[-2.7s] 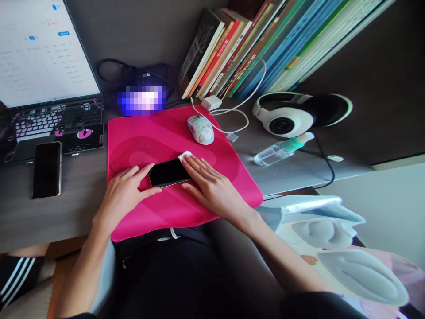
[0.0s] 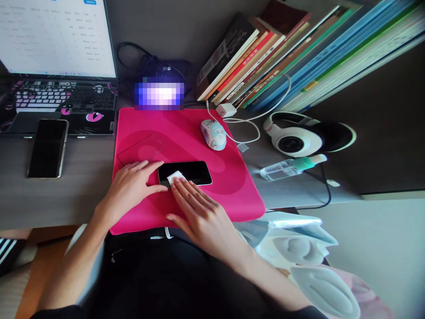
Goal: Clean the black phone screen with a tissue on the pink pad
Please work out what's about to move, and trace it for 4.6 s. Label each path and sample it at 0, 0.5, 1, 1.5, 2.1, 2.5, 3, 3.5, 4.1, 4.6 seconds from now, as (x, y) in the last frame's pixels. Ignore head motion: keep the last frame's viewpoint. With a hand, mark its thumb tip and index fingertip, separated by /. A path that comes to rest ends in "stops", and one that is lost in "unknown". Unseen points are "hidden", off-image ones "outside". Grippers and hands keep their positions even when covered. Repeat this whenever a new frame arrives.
small white folded tissue: (175, 178) (164, 163) (158, 164) (165, 172) (198, 164) (199, 154) (205, 159) (207, 167) (207, 171) (206, 164)
left hand: (164, 186)/(162, 160) (155, 183)/(161, 161) (147, 180)/(155, 161) (158, 183)/(159, 163) (160, 184)/(160, 161) stops
right hand: (168, 215)/(167, 183) (158, 186)/(155, 168) (152, 188)/(150, 170) (172, 192)/(160, 181) (207, 175)/(193, 169) (196, 175)/(194, 154) (200, 174)/(197, 164) (206, 176)/(200, 179) (206, 175)/(206, 186) (205, 175)/(198, 168)

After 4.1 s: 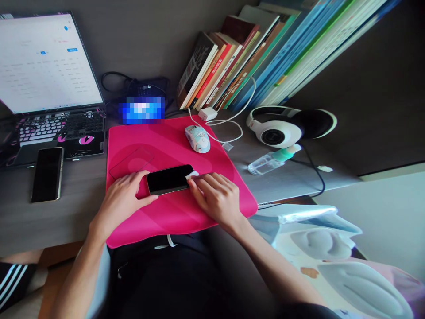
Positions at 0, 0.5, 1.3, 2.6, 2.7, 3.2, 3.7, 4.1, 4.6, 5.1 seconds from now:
small white folded tissue: (192, 176) (190, 171) (186, 163) (193, 183) (193, 184) (192, 183) (185, 168) (183, 168) (183, 179) (174, 168)
right hand: (190, 181)/(194, 191) (190, 180)/(184, 175) (186, 181)/(180, 166) (195, 181)/(199, 195) (195, 181)/(199, 196) (196, 181)/(195, 190) (186, 183)/(180, 171) (184, 184)/(176, 172) (189, 190)/(178, 189) (177, 190)/(168, 172)

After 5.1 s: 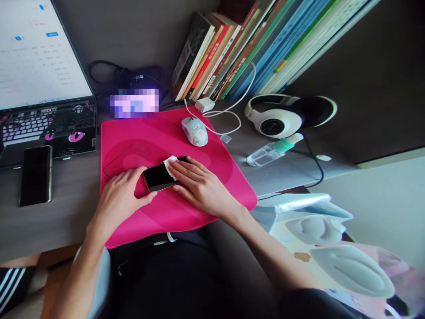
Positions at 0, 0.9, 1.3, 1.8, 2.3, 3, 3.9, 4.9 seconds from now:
small white folded tissue: (171, 165) (166, 175) (168, 182) (149, 172) (148, 182) (142, 177) (155, 183) (186, 163)
right hand: (174, 187)/(164, 169) (165, 202)/(161, 181) (166, 203)/(160, 187) (148, 196)/(143, 176) (149, 212)/(143, 191) (142, 205)/(137, 186) (161, 203)/(150, 190) (190, 177)/(183, 168)

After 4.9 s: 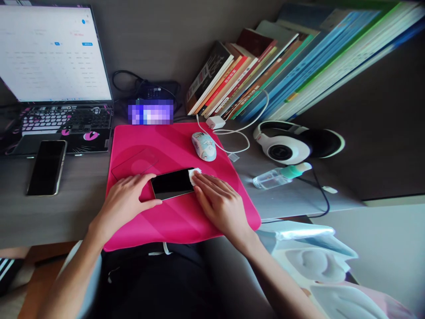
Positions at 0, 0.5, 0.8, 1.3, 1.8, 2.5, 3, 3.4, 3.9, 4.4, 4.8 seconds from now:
small white folded tissue: (195, 175) (175, 173) (153, 178) (160, 189) (190, 182) (214, 179) stops
left hand: (159, 200)/(156, 176) (159, 200)/(156, 176) (148, 197)/(147, 166) (155, 198)/(154, 170) (158, 195)/(155, 170) (156, 195)/(150, 175) (119, 166)/(122, 158) (133, 189)/(141, 178) (151, 189)/(158, 177) (164, 199)/(163, 171) (162, 194)/(157, 165)
right hand: (197, 188)/(191, 178) (171, 189)/(167, 176) (149, 199)/(146, 185) (167, 209)/(154, 197) (200, 190)/(186, 187) (239, 187)/(221, 171) (239, 170)/(230, 160) (210, 172)/(204, 168) (215, 171)/(209, 176) (259, 193)/(269, 168) (285, 171)/(302, 147)

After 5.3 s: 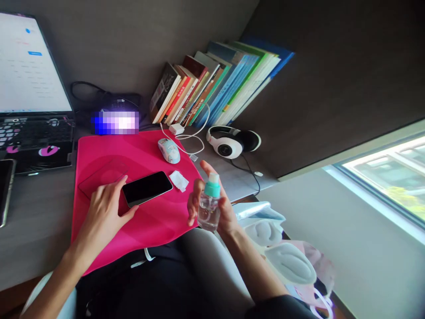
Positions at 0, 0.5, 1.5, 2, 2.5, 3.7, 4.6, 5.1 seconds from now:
small white folded tissue: (179, 181) (179, 181) (179, 181) (179, 181) (179, 181) (161, 188) (131, 191) (122, 193)
clear spray bottle with green top: (210, 205) (162, 195) (174, 186) (220, 169) (222, 174) stops
left hand: (135, 204)/(129, 176) (109, 194)/(114, 180) (107, 196)/(114, 182) (129, 199)/(128, 183) (137, 206)/(132, 178) (137, 207)/(128, 179) (128, 207)/(125, 187) (121, 207)/(122, 188)
right hand: (223, 194)/(199, 163) (155, 203)/(151, 188) (165, 189)/(162, 177) (210, 166)/(224, 148) (214, 176)/(226, 160) (167, 207)/(157, 186) (135, 213)/(125, 194) (127, 211)/(116, 197)

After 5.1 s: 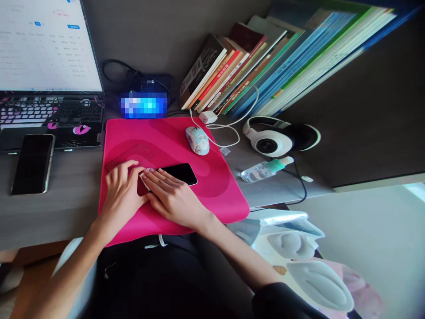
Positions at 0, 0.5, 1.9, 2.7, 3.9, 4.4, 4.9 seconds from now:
small white folded tissue: (145, 176) (149, 183) (184, 170) (191, 182) (180, 181) (169, 171) (168, 181)
left hand: (142, 189)/(144, 171) (148, 189)/(149, 170) (157, 192)/(152, 170) stops
right hand: (150, 195)/(139, 180) (155, 200)/(144, 188) (190, 183)/(180, 167) (195, 201)/(189, 178) (182, 202)/(177, 177) (169, 193)/(164, 168) (169, 207)/(163, 181)

